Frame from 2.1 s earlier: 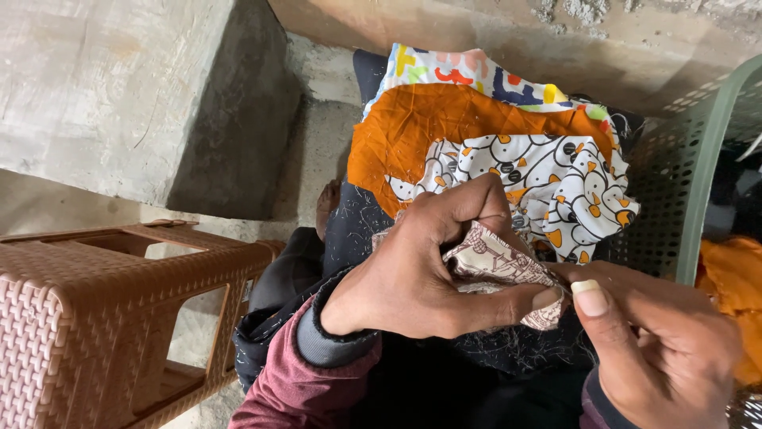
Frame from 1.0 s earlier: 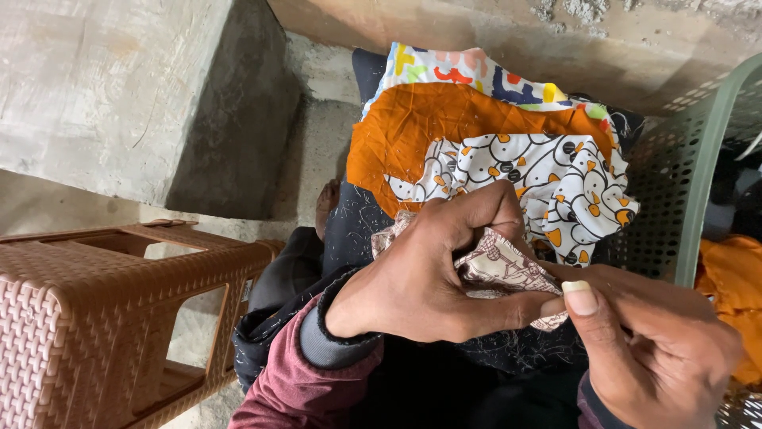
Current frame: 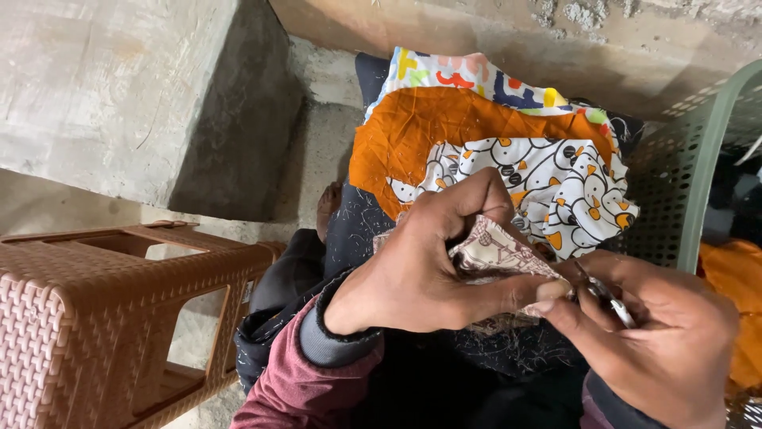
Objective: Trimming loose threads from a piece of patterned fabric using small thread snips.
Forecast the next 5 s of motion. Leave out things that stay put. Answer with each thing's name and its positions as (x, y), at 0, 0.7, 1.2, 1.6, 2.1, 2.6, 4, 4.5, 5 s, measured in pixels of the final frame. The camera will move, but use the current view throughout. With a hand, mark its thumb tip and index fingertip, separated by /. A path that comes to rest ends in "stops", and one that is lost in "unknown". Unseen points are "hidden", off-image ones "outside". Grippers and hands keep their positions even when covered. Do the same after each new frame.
cream and maroon patterned fabric: (498, 257) (526, 284) (507, 264) (498, 263) (502, 262) (504, 262) (502, 254) (498, 247) (529, 262)
small black thread snips: (607, 299) (646, 284) (622, 307) (613, 296) (576, 293) (570, 292) (581, 283) (602, 287) (682, 285)
left hand: (549, 291)/(473, 237) (517, 253)/(475, 248) (539, 278)/(529, 248) (544, 289)/(514, 263) (552, 300)/(503, 264) (553, 300)/(504, 260) (554, 294)/(497, 255) (551, 283)/(500, 246) (534, 269)/(471, 246)
right hand: (544, 283)/(554, 288) (624, 297)/(620, 297) (579, 297)/(593, 326) (582, 293)/(561, 277) (592, 282)/(568, 267) (584, 278)/(572, 311) (581, 297)/(575, 259) (538, 288)/(571, 299) (614, 268)/(629, 285)

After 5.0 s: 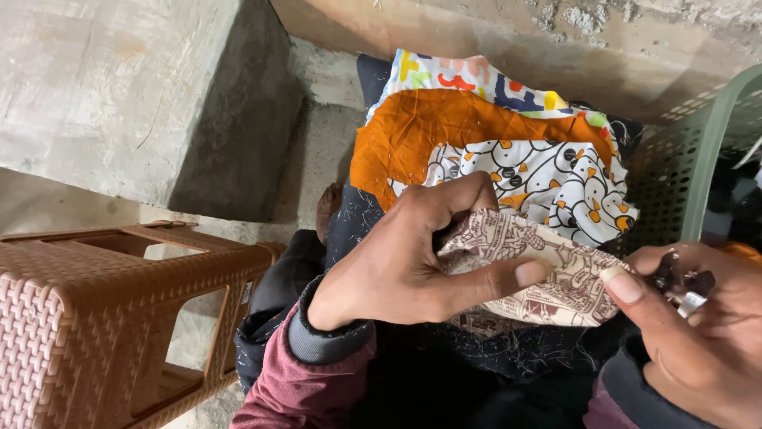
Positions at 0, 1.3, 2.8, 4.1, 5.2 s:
cream and maroon patterned fabric: (530, 262) (524, 227) (559, 213) (514, 213) (514, 232)
small black thread snips: (681, 286) (738, 246) (676, 220) (639, 273) (609, 288)
left hand: (537, 269)/(474, 246) (500, 168)/(469, 118) (542, 162)/(562, 156) (549, 228)/(556, 207) (577, 249)/(562, 229)
right hand: (614, 270)/(628, 286) (673, 245)/(651, 257) (664, 184)/(669, 223) (647, 303)/(600, 265) (623, 277)/(625, 343)

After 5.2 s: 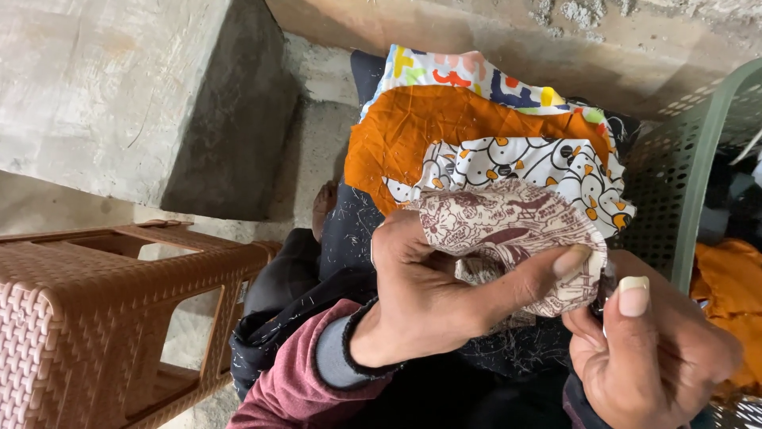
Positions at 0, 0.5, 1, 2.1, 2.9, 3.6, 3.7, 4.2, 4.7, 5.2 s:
cream and maroon patterned fabric: (510, 236) (501, 235) (501, 234) (508, 268) (519, 289) (524, 271) (518, 268) (516, 263) (503, 261) (500, 259)
small black thread snips: (607, 292) (609, 294) (603, 289) (645, 265) (639, 291) (659, 289) (659, 291) (624, 280) (582, 283) (587, 285)
left hand: (574, 253)/(559, 232) (579, 260)/(545, 246) (573, 249)/(531, 255) (473, 200)/(524, 178) (520, 259)/(512, 267) (570, 291)/(552, 268) (573, 290)/(560, 272) (551, 283)/(572, 222) (536, 277)/(551, 203) (543, 275)/(530, 177)
right hand: (621, 281)/(623, 348) (631, 284)/(598, 308) (625, 282)/(596, 330) (583, 252)/(588, 259) (578, 288)/(580, 285) (593, 279)/(572, 281) (589, 280)/(555, 281) (638, 275)/(568, 255) (595, 284)/(547, 248) (600, 284)/(563, 259)

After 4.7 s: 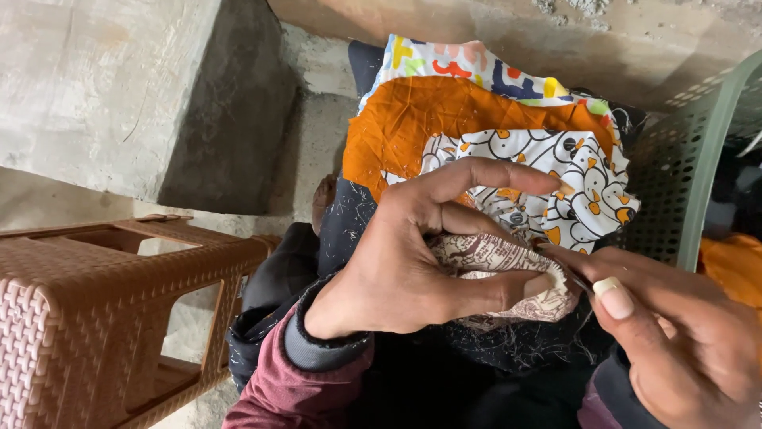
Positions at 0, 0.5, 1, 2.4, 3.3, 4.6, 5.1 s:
cream and maroon patterned fabric: (500, 262) (497, 262) (498, 259) (497, 255) (496, 252) (514, 289) (497, 281)
small black thread snips: (583, 284) (588, 285) (591, 279) (586, 266) (581, 259) (635, 278) (635, 305)
left hand: (534, 280)/(552, 202) (542, 278)/(529, 176) (556, 280)/(530, 183) (553, 268)/(519, 171) (552, 262)/(514, 173) (537, 277)/(520, 256) (543, 316)/(509, 290)
right hand: (596, 285)/(547, 247) (601, 285)/(564, 258) (603, 288)/(555, 284) (602, 266)/(587, 302) (596, 256)/(576, 250) (577, 276)/(580, 275) (573, 294)/(582, 319)

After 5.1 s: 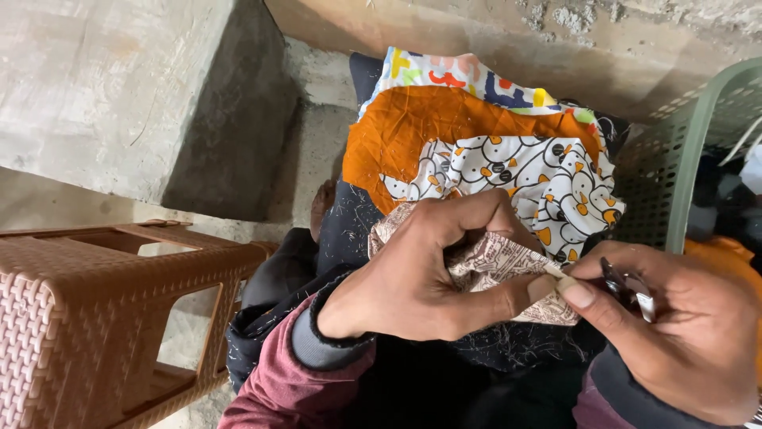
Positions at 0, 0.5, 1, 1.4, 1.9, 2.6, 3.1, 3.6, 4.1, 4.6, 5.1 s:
cream and maroon patterned fabric: (500, 265) (495, 269) (484, 289) (499, 295) (498, 296) (493, 290) (491, 287) (491, 286) (494, 285) (494, 285) (504, 284)
small black thread snips: (626, 290) (637, 291) (589, 302) (578, 313) (583, 321) (582, 312) (576, 310) (575, 307) (570, 303) (577, 301) (578, 296)
left hand: (546, 288)/(515, 266) (537, 293)/(530, 264) (539, 331)/(467, 285) (545, 340)/(495, 296) (545, 338)/(484, 282) (543, 335)/(480, 282) (542, 330)/(480, 278) (540, 328)/(478, 279) (543, 326)/(485, 282) (542, 327)/(488, 283) (550, 334)/(503, 284)
right hand: (569, 279)/(577, 305) (569, 278)/(578, 270) (613, 302)/(565, 270) (589, 302)/(565, 299) (600, 308)/(567, 301) (600, 305)/(585, 331) (596, 300)/(611, 371) (595, 300)/(596, 358) (586, 296)/(599, 371) (599, 292)/(575, 280) (596, 293)/(586, 283)

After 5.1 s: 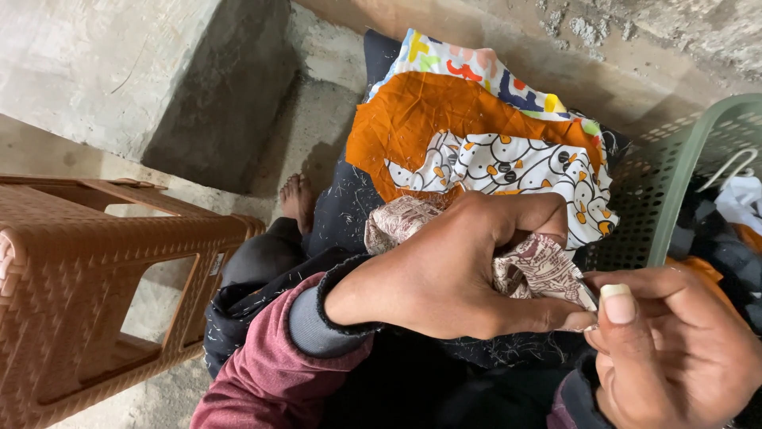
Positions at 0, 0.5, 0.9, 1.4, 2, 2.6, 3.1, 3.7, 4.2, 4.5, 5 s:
cream and maroon patterned fabric: (536, 269) (536, 269) (536, 268) (537, 270) (538, 270) (540, 277) (540, 279) (535, 272) (524, 270) (536, 294) (534, 285)
small black thread snips: (592, 291) (593, 293) (593, 293) (591, 294) (593, 292) hidden hidden (623, 271) (632, 287) (664, 284) (690, 280)
left hand: (582, 322)/(534, 269) (580, 322)/(546, 269) (584, 322)/(535, 270) (584, 322)/(539, 274) (582, 320)/(546, 269) (584, 327)/(550, 276) (586, 327)/(549, 278) (583, 318)/(545, 267) (569, 297)/(523, 250) (541, 269)/(517, 267) (524, 243)/(525, 235)
right hand: (613, 288)/(599, 279) (611, 286)/(616, 297) (609, 285)/(616, 297) (605, 283)/(617, 299) (609, 282)/(610, 274) (603, 279)/(612, 280) (598, 278)/(611, 285) (611, 290)/(628, 254) (584, 271)/(588, 291) (609, 271)/(607, 283) (631, 274)/(633, 304)

